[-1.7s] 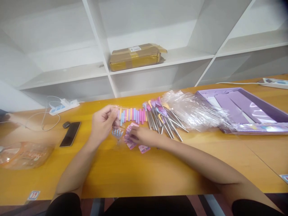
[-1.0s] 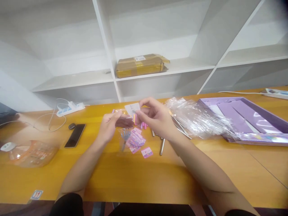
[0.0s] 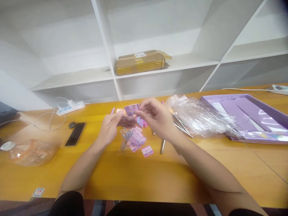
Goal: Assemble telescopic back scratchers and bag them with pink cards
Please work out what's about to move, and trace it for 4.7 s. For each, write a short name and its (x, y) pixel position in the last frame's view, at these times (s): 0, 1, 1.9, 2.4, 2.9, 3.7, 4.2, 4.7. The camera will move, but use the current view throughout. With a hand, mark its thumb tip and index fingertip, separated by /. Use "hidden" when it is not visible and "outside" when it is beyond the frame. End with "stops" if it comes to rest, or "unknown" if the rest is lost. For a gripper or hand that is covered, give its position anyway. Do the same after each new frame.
blue back scratcher in clear bag: (125, 131) (128, 134) (125, 136) (128, 133) (130, 122) (138, 120) (138, 120) (135, 119)
pink printed card: (132, 109) (130, 120) (128, 127) (129, 124) (137, 108) (148, 106) (151, 104) (149, 101)
right hand: (137, 112)/(141, 111) (141, 117)/(132, 118) (133, 126)/(129, 121) (129, 139)/(128, 112) unknown

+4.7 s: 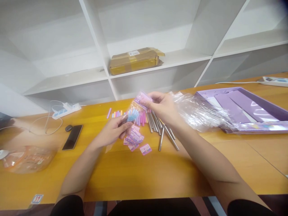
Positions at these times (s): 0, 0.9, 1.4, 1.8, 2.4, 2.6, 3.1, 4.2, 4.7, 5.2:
blue back scratcher in clear bag: (130, 118) (107, 114) (111, 110) (201, 74) (212, 100) (216, 107) stops
pink printed card: (144, 100) (93, 95) (95, 92) (183, 62) (201, 89) (206, 97) stops
telescopic metal back scratcher with blue claw: hidden hidden hidden hidden hidden hidden hidden (161, 106) (181, 92) (180, 93)
left hand: (132, 122)/(128, 129) (102, 102)/(103, 99) (110, 103)/(111, 101) (109, 105)/(116, 101) (120, 112)/(125, 107) (120, 114)/(125, 108) (120, 113)/(124, 107) (112, 115)/(111, 114) (115, 121)/(110, 123) (109, 133)/(105, 130)
right hand: (140, 99)/(141, 100) (124, 138)/(126, 137) (121, 132)/(123, 126) (213, 93)/(210, 97) unknown

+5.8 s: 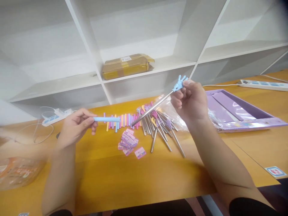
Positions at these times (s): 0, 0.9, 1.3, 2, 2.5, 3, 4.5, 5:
telescopic metal back scratcher with blue claw: (161, 102) (154, 96) (152, 96) (146, 101) (138, 116) (138, 120) (126, 123) (127, 125)
light blue handle grip: (107, 119) (104, 111) (103, 109) (99, 118) (86, 127) (103, 128) (94, 131) (76, 134)
left hand: (95, 120)/(95, 120) (94, 113)/(92, 112) (94, 114)/(92, 112) (106, 118)/(103, 118) (100, 117)/(105, 116) (103, 123)/(110, 121) (116, 129)/(115, 127) (117, 126)/(120, 129)
right hand: (180, 80)/(185, 89) (178, 86)/(177, 94) (177, 86)/(175, 95) (163, 96)/(166, 96) (147, 114)/(154, 114) (144, 119)/(151, 119) (136, 126)/(133, 121) (136, 123)/(133, 125)

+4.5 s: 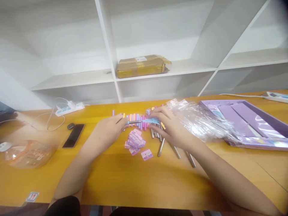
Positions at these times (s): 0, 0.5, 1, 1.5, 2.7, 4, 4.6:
telescopic metal back scratcher with blue claw: (140, 121) (139, 124) (141, 101) (147, 97) (147, 100) (140, 124) (142, 123)
light blue handle grip: (124, 124) (111, 124) (78, 105) (73, 104) hidden (116, 126) (117, 127)
left hand: (129, 126)/(127, 124) (129, 124)/(131, 126) (98, 104)/(100, 104) (92, 104)/(91, 105) (92, 110)/(92, 112) (132, 127)/(131, 127) (132, 126)/(133, 128)
right hand: (150, 126)/(148, 121) (150, 123)/(146, 124) (183, 98)/(180, 97) (203, 92)/(201, 92) (198, 95)/(195, 94) (147, 124)/(148, 126) (149, 122)/(150, 124)

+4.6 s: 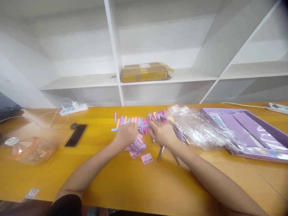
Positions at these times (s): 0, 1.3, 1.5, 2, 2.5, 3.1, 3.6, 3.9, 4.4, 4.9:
telescopic metal back scratcher with blue claw: (144, 126) (154, 107) (154, 107) (153, 106) (154, 107) (152, 109) (140, 130) (141, 126) (142, 128) (141, 129)
light blue handle grip: (119, 129) (93, 111) (93, 111) (92, 111) (92, 112) (92, 117) (117, 130) (118, 127) (116, 130) (116, 126)
left hand: (134, 129)/(134, 131) (104, 112)/(106, 113) (104, 112)/(106, 114) (103, 111)/(104, 113) (104, 111)/(105, 114) (109, 115)/(108, 118) (134, 131)/(133, 133) (133, 128)/(132, 128) stops
right hand: (151, 126)/(151, 128) (203, 106)/(200, 105) (199, 108)/(195, 107) (197, 105)/(194, 105) (200, 105)/(196, 106) (189, 107)/(183, 107) (150, 130)/(144, 131) (148, 127)/(147, 127) (150, 127)/(147, 129) (148, 129)/(147, 132)

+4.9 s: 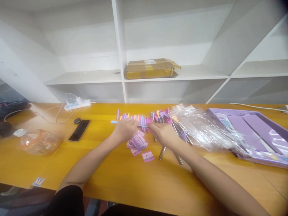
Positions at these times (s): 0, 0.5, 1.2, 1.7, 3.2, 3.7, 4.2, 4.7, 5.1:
telescopic metal back scratcher with blue claw: (143, 126) (144, 103) (149, 106) (150, 104) (146, 113) (140, 126) (142, 126) (143, 125) (150, 102)
left hand: (134, 125)/(133, 127) (103, 108)/(104, 110) (98, 108)/(99, 109) (99, 107)/(99, 109) (120, 118)/(118, 122) (134, 127)/(131, 128) (135, 127)/(134, 128) (135, 126)/(135, 126) (91, 104)/(92, 107)
right hand: (150, 127)/(150, 130) (186, 109)/(179, 106) (196, 108)/(193, 107) (201, 105)/(195, 104) (174, 115)/(166, 113) (155, 128)/(150, 129) (149, 128)/(150, 130) (149, 127)/(150, 130) (212, 101)/(205, 102)

